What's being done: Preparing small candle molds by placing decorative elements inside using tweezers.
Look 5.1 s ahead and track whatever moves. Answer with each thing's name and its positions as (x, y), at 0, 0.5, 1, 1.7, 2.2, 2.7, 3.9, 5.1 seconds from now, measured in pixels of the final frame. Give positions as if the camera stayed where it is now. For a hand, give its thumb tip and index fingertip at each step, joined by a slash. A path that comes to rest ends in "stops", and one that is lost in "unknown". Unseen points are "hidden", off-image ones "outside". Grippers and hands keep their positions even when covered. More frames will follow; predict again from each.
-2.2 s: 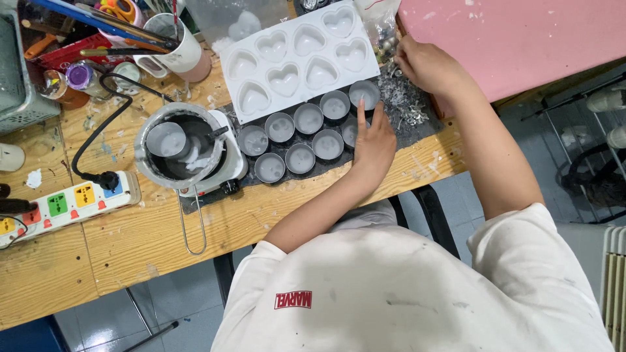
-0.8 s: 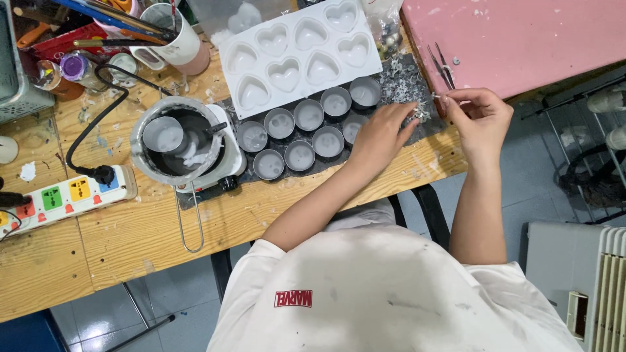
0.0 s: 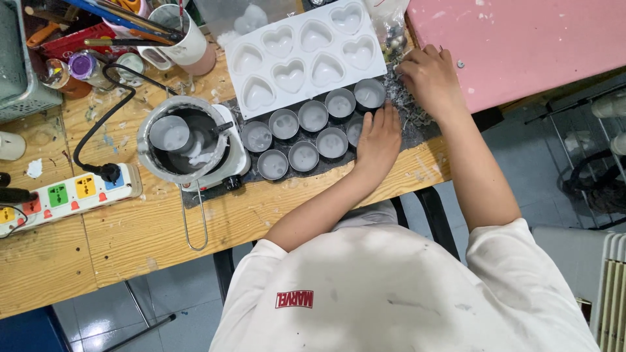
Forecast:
short wick with metal tab: hidden hidden hidden hidden hidden (415, 83) (426, 103) (414, 108)
left hand: (390, 131)/(390, 107) (390, 130)/(389, 106) (404, 124)/(405, 88) (394, 124)/(394, 106) (389, 125)/(388, 104) (395, 121)/(400, 99) (411, 104)/(407, 119) (413, 114)/(412, 126)
right hand: (406, 79)/(401, 70) (410, 71)/(413, 66) (425, 93)/(425, 86) (417, 107)/(418, 100) (401, 75)/(399, 63) (418, 85)/(419, 76) (442, 91)/(447, 88) (418, 111)/(415, 119)

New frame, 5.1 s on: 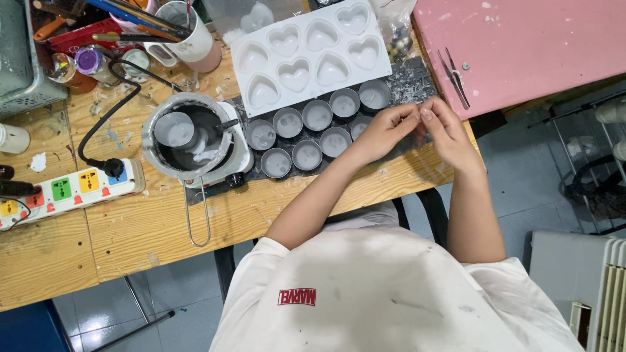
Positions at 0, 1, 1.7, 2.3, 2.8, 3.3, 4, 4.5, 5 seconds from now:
short wick with metal tab: (420, 110) (443, 113) (418, 111) (423, 112) (409, 115) (400, 125) (396, 127) (407, 124) (420, 121)
left hand: (419, 116)/(418, 128) (407, 96)/(416, 100) (417, 111)/(424, 112) (419, 119)/(422, 115) (404, 102)/(420, 99) (403, 100)/(420, 87) (396, 96)/(414, 91) (415, 120)/(412, 130) (394, 98)/(408, 104)
right hand: (424, 113)/(421, 121) (441, 119)/(451, 113) (424, 116)/(425, 101) (428, 110)/(431, 107) (440, 102)/(440, 99) (424, 112)/(431, 108) (418, 117)/(425, 111) (415, 141)/(417, 134) (425, 125)/(428, 114)

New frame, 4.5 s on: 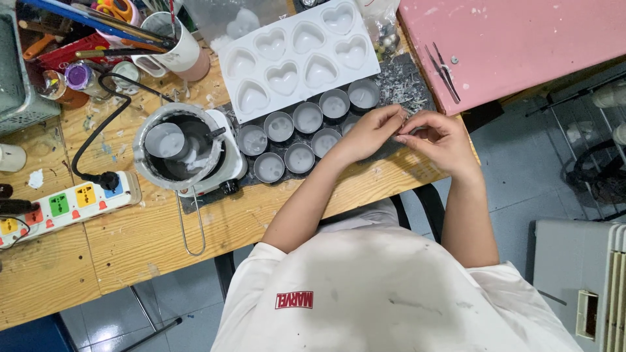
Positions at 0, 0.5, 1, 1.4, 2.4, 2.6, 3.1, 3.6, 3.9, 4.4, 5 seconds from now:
short wick with metal tab: (397, 122) (409, 118) (412, 120) (413, 121) hidden hidden hidden hidden hidden hidden hidden
left hand: (405, 118)/(402, 127) (383, 96)/(397, 101) (384, 92)/(408, 87) (411, 111)/(417, 100) (396, 135)/(398, 125) (393, 134)/(397, 113) (392, 123)/(398, 95) (412, 135)/(418, 128) (392, 121)/(398, 102) (390, 129)/(399, 107) (389, 127)/(396, 103)
right hand: (405, 139)/(407, 131) (414, 122)/(416, 111) (396, 127)/(400, 117) (422, 113)/(423, 115) (419, 124)/(421, 117) (428, 110)/(426, 102) (418, 89)/(423, 85) (428, 140)/(428, 133) (438, 124)/(440, 118) (429, 106)/(427, 98) (423, 107)/(421, 96)

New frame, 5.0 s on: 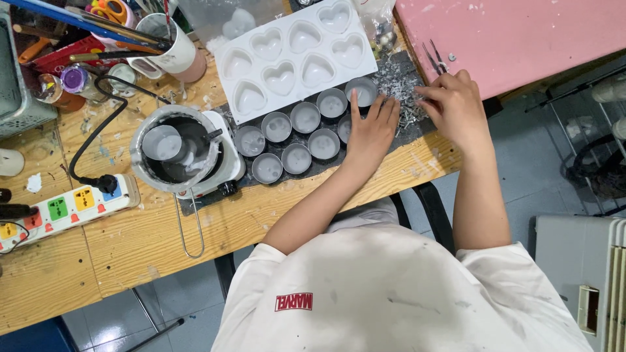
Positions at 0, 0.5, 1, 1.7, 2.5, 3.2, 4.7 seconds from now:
left hand: (387, 126)/(394, 101) (388, 128)/(401, 104) (391, 128)/(400, 106) (387, 128)/(389, 107) (384, 128)/(386, 106) (385, 128)/(386, 106) (405, 108)/(407, 95)
right hand: (422, 105)/(420, 93) (426, 105)/(429, 99) (424, 108)/(422, 99) (421, 98)/(410, 92) (407, 107)/(407, 100) (415, 94)/(413, 86) (416, 117)/(423, 105)

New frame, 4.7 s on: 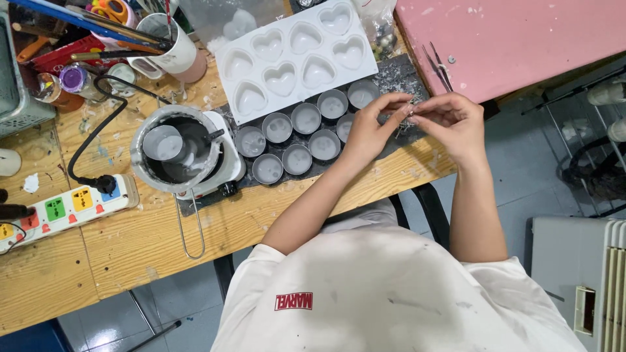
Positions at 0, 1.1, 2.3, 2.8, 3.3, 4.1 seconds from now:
short wick with metal tab: hidden hidden (392, 45) (418, 90) (414, 107) (416, 111)
left hand: (407, 110)/(409, 97) (398, 135)/(405, 117) (412, 145)/(408, 108) (395, 104)/(402, 88) (401, 109)/(409, 98) (402, 110)/(409, 100)
right hand: (417, 119)/(424, 107) (432, 111)/(426, 99) (395, 47)/(398, 41) (425, 86)/(430, 79) (427, 103)/(432, 98) (428, 110)/(436, 103)

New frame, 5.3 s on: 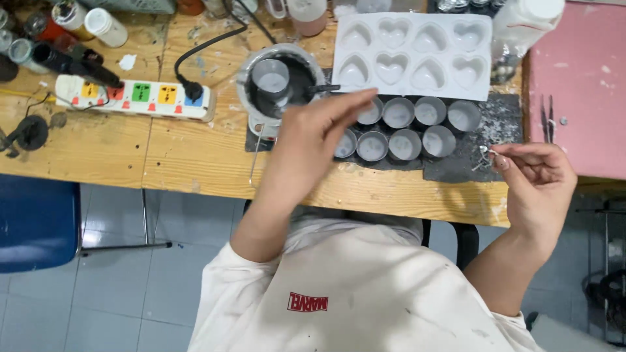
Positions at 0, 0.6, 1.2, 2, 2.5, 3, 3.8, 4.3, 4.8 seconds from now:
short wick with metal tab: (487, 152) (427, 141) (459, 161) hidden hidden hidden hidden hidden hidden
left hand: (360, 120)/(375, 92) (286, 100)/(299, 76) (450, 168)/(462, 158) (474, 158)/(484, 144) (464, 168)/(475, 141) (467, 171)/(474, 142) (467, 171)/(473, 141) (462, 93)/(476, 77) (461, 82)/(459, 79)
right hand: (502, 158)/(516, 153) (434, 144)/(446, 134) (459, 165)/(472, 150) (510, 145)/(519, 143) (472, 107)/(469, 86) (469, 108)/(466, 96) (468, 94)/(476, 90) stops

